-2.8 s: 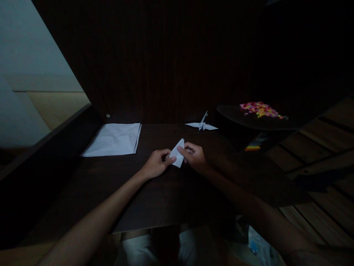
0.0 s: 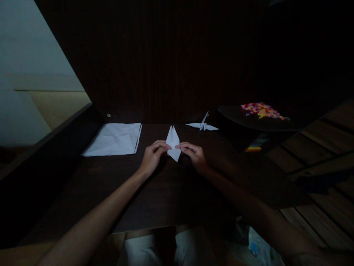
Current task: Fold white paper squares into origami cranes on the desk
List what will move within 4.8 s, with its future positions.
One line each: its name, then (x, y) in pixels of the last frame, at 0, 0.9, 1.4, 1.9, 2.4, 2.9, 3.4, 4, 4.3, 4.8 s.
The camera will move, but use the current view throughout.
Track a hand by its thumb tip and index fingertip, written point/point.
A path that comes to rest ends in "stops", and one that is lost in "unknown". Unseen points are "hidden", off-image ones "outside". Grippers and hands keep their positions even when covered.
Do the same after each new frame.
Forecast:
left hand: (167, 147)/(170, 150) (173, 151)/(170, 149) (172, 150)/(171, 149) (175, 153)/(178, 146) (177, 152)/(179, 147) (171, 151)/(166, 137) (171, 151)/(172, 149) (173, 152)/(173, 149) (174, 152)/(172, 145) (171, 148)/(169, 141)
right hand: (181, 147)/(176, 149) (177, 152)/(183, 144) (177, 152)/(180, 147) (176, 153)/(178, 151) (177, 152)/(175, 150) (177, 151)/(177, 143) (179, 151)/(175, 149) (178, 153)/(175, 149) (177, 151)/(179, 143) (177, 151)/(178, 145)

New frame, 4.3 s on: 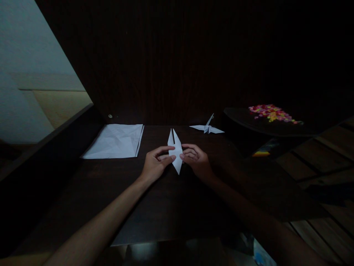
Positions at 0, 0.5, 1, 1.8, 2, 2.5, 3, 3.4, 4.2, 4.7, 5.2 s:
white folded paper crane: (175, 151) (175, 152) (176, 155) (176, 170) (175, 169) (175, 168) (175, 166) (175, 164) (174, 166) (172, 170) (172, 171)
left hand: (176, 157)/(175, 149) (174, 153)/(172, 145) (176, 155)/(175, 148) (182, 169)/(184, 154) (182, 168)/(182, 152) (183, 166)/(182, 157) (182, 163)/(179, 155) (181, 161)/(178, 154) (181, 163)/(179, 157) (181, 158)/(178, 160) (181, 161)/(179, 164)
right hand: (180, 156)/(182, 147) (180, 156)/(181, 149) (180, 157)/(182, 155) (185, 156)/(181, 154) (185, 159)/(184, 154) (184, 160)/(186, 155) (185, 151)/(186, 153) (185, 152)/(187, 150) (183, 151)/(185, 156) (180, 156)/(182, 159) (180, 160)/(180, 161)

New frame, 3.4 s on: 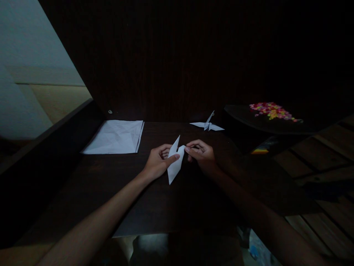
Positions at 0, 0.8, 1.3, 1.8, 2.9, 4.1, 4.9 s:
white folded paper crane: (175, 160) (175, 162) (172, 166) (172, 167) (175, 155) (179, 161) (181, 156)
left hand: (182, 157)/(178, 150) (181, 158)/(179, 153) (181, 154)/(179, 156) (181, 157)/(179, 160) (179, 156)/(174, 146) (180, 164)/(180, 152) (181, 161)/(182, 149)
right hand: (185, 149)/(188, 147) (183, 148)/(185, 153) (180, 152)/(182, 155) (180, 156)/(181, 157) (190, 143)/(186, 155) (178, 156)/(178, 158) (183, 150)/(182, 153)

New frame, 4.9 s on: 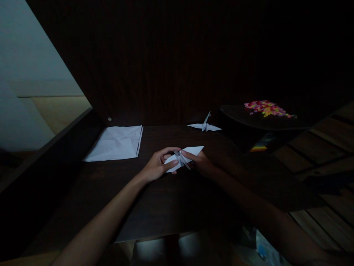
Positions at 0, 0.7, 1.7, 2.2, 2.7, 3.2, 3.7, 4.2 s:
right hand: (182, 151)/(182, 155) (183, 150)/(183, 154) (184, 149)/(184, 150) (184, 149)/(183, 150) (185, 149)/(185, 150) (185, 149)/(186, 149) (186, 147)/(187, 148) (185, 150)/(184, 151)

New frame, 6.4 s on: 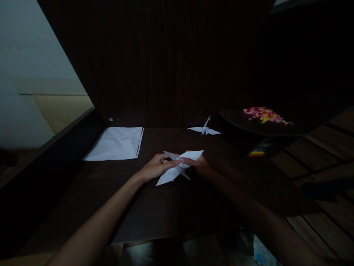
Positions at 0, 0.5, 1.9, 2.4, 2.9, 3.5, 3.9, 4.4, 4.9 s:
white folded paper crane: (179, 165) (179, 164) (176, 160) (174, 157) (177, 153) (178, 153) (176, 153) (177, 153) (176, 156)
left hand: (181, 163)/(181, 161) (181, 161)/(182, 165) (177, 158)/(175, 153) (173, 153)/(172, 149) (171, 156)/(171, 147) (172, 153)/(171, 151) (171, 151)/(169, 152) (170, 150)/(169, 152) (172, 154)/(170, 154)
right hand: (181, 159)/(182, 160) (181, 159)/(184, 161) (188, 147)/(188, 157) (180, 161)/(177, 159) (184, 153)/(185, 155) (185, 150)/(187, 152) (184, 154)/(184, 153) (183, 153)/(185, 155) (195, 144)/(188, 157)

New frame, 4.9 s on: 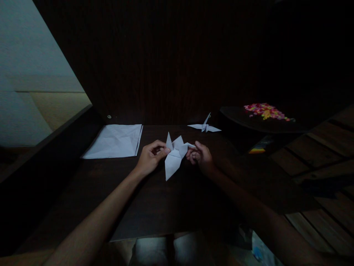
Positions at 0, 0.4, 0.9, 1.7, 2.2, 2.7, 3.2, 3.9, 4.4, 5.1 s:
left hand: (172, 151)/(169, 151) (175, 154)/(175, 152) (178, 162)/(177, 148) (173, 153)/(172, 144) (172, 153)/(173, 147) (171, 153)/(174, 145) (173, 157)/(176, 146) (174, 158)/(177, 146) (171, 154)/(169, 147) (168, 154)/(174, 154)
right hand: (194, 141)/(188, 154) (182, 151)/(181, 155) (183, 149)/(184, 154) (188, 148)/(185, 152) (180, 156)/(182, 156) (180, 158)/(180, 158) (181, 159)/(180, 160) (180, 159)/(179, 155) (183, 155)/(180, 155) (181, 155)/(179, 155)

